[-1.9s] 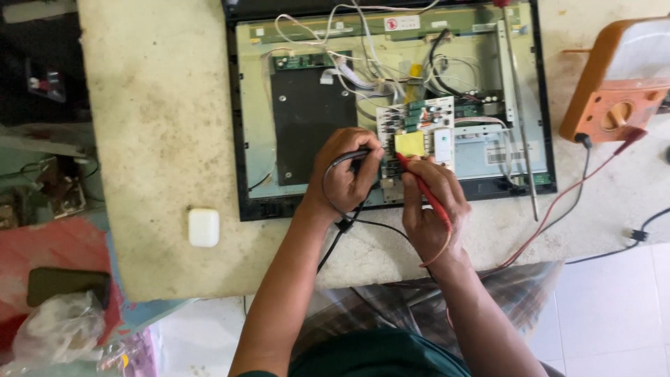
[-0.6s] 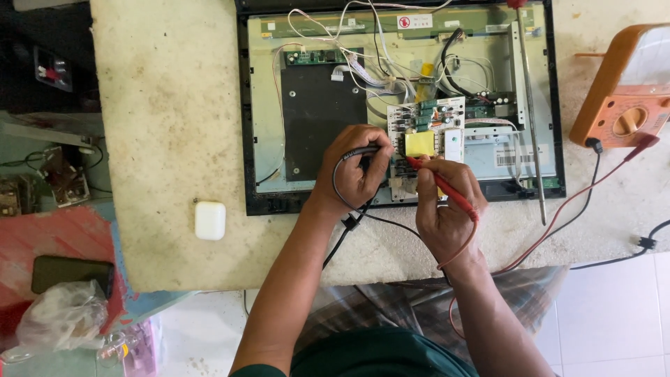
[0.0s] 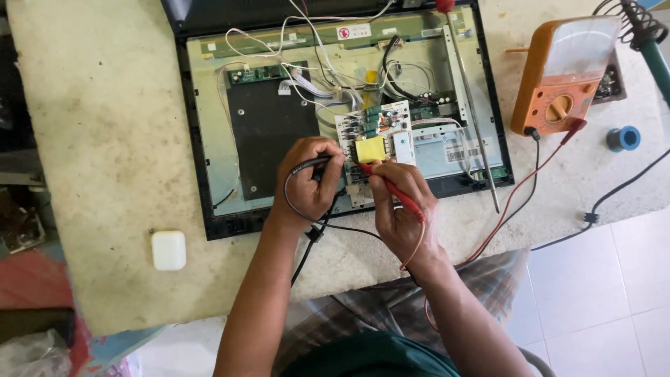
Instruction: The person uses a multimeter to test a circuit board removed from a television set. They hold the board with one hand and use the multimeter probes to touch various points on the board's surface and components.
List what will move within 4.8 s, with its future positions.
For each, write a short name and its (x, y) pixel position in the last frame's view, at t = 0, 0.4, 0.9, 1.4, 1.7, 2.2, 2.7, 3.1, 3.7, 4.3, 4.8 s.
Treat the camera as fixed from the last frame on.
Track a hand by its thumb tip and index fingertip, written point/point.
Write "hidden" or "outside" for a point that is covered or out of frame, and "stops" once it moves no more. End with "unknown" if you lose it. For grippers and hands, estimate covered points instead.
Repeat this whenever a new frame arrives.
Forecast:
red multimeter probe: (394, 191) (394, 189) (395, 190) (391, 190) (396, 197) (436, 189) (434, 190) stops
black multimeter probe: (314, 162) (314, 165) (317, 165) (316, 164) (317, 164) (318, 162) (375, 140) (384, 135) stops
left hand: (339, 152)/(339, 150) (342, 160)/(340, 160) (342, 160)/(343, 159) (346, 160)/(342, 158) (342, 157)/(340, 158) (344, 157)/(340, 156) (400, 135)/(397, 138) stops
right hand: (372, 174)/(371, 170) (373, 172)/(372, 169) (374, 173)/(374, 170) (372, 176)/(373, 173) (376, 181)/(373, 176) (411, 165)/(423, 165) (410, 165)/(423, 171) (406, 165)/(418, 174) (406, 164)/(420, 172) (406, 165)/(424, 174) (407, 166)/(415, 176)

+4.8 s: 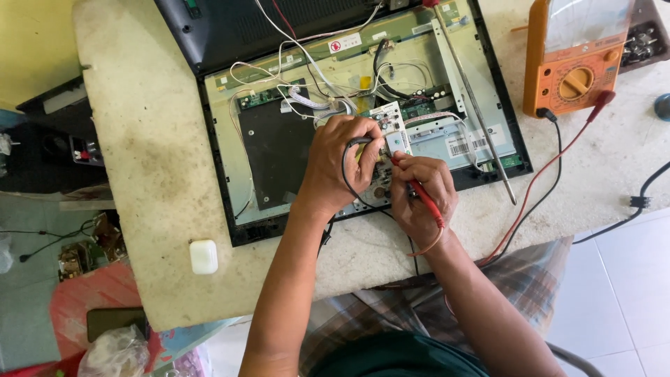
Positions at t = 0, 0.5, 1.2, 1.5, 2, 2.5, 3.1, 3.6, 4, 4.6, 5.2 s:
red multimeter probe: (420, 192) (420, 191) (420, 195) (419, 194) (420, 194) (419, 194) (422, 192) (467, 182) (429, 206) (427, 204) (422, 208)
right hand: (393, 167)/(402, 176) (394, 167)/(402, 176) (393, 171)/(400, 179) (393, 172)/(399, 177) (393, 172)/(400, 177) (392, 170)/(399, 178) (398, 167)/(405, 176) (440, 167)/(453, 165) (401, 187)/(407, 183) (399, 183)/(401, 181) (398, 187)/(396, 182)

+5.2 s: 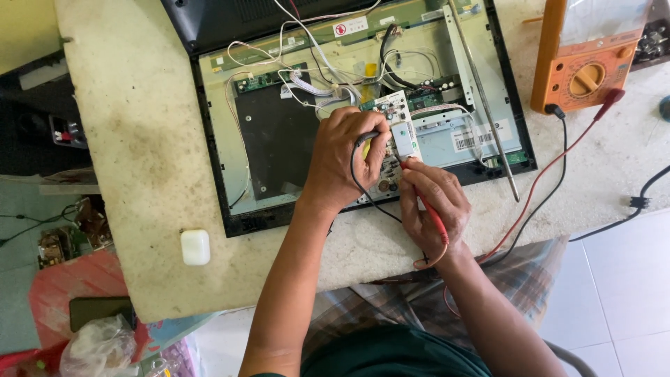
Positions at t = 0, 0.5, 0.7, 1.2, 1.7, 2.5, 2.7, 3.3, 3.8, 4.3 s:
circuit board with yellow transformer: (382, 146) (382, 146) (382, 146) (382, 146) (382, 146) (375, 167) (369, 168) (373, 167) (369, 171) (409, 184)
red multimeter probe: (427, 203) (425, 207) (426, 206) (426, 206) (427, 204) (454, 196) (445, 197) (450, 210) (437, 216) (445, 274)
black multimeter probe: (367, 136) (367, 135) (367, 135) (367, 135) (368, 136) (332, 159) (320, 165) (310, 219) (332, 225) (363, 246)
left hand: (386, 134)/(385, 134) (388, 133)/(386, 135) (387, 134)/(385, 135) (388, 133)/(385, 134) (388, 134)/(386, 135) (357, 149)/(350, 146) (341, 153)/(336, 150) (320, 208)/(337, 209) (350, 205)/(340, 194) (386, 232)/(405, 174)
right hand: (403, 181)/(402, 176) (400, 178)/(397, 173) (401, 177)/(398, 171) (400, 178)/(397, 171) (402, 177)/(400, 172) (433, 167)/(426, 163) (420, 165)/(423, 163) (436, 166)/(427, 169) (406, 189)/(417, 177) (411, 232)/(431, 215)

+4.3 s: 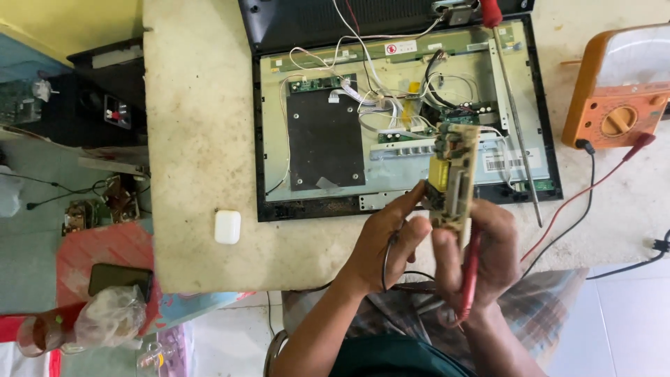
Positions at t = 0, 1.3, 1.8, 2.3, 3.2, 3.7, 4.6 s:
circuit board with yellow transformer: (452, 178) (422, 157) (410, 158) (408, 159) (402, 166) stops
red multimeter probe: (471, 270) (477, 210) (459, 198) (455, 200) (453, 200) (490, 199) (474, 193)
black multimeter probe: (395, 237) (367, 203) (367, 199) (354, 202) (354, 211) (377, 174) (392, 173)
left hand: (423, 221)/(439, 179) (396, 183)/(397, 182) (390, 179)/(380, 173) (385, 183)/(375, 170) (366, 186)/(371, 186) (397, 161)/(403, 138) (418, 167)/(413, 160)
right hand: (442, 229)/(463, 215) (451, 168)/(458, 156) (438, 163)/(448, 145) (433, 173)/(445, 149) (430, 172)/(440, 152) (472, 183)/(467, 169) (452, 175)/(460, 171)

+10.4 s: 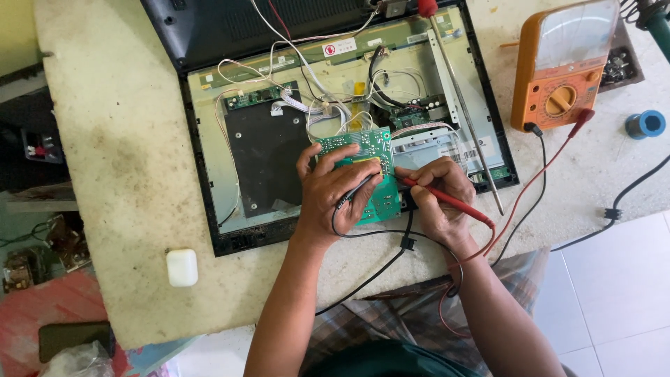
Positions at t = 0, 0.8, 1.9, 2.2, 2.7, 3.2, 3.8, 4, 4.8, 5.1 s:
red multimeter probe: (446, 199) (446, 199) (446, 199) (447, 199) (445, 194) (439, 186) stops
left hand: (379, 178)/(379, 172) (381, 178)/(380, 172) (380, 178)/(379, 172) (379, 178)/(379, 172) (373, 176)/(373, 164) (371, 173)/(368, 160) stops
right hand: (412, 185)/(420, 186) (414, 186)/(421, 186) (412, 186)/(420, 186) (414, 186)/(423, 186) (415, 177)/(425, 174) (412, 166)/(421, 165) stops

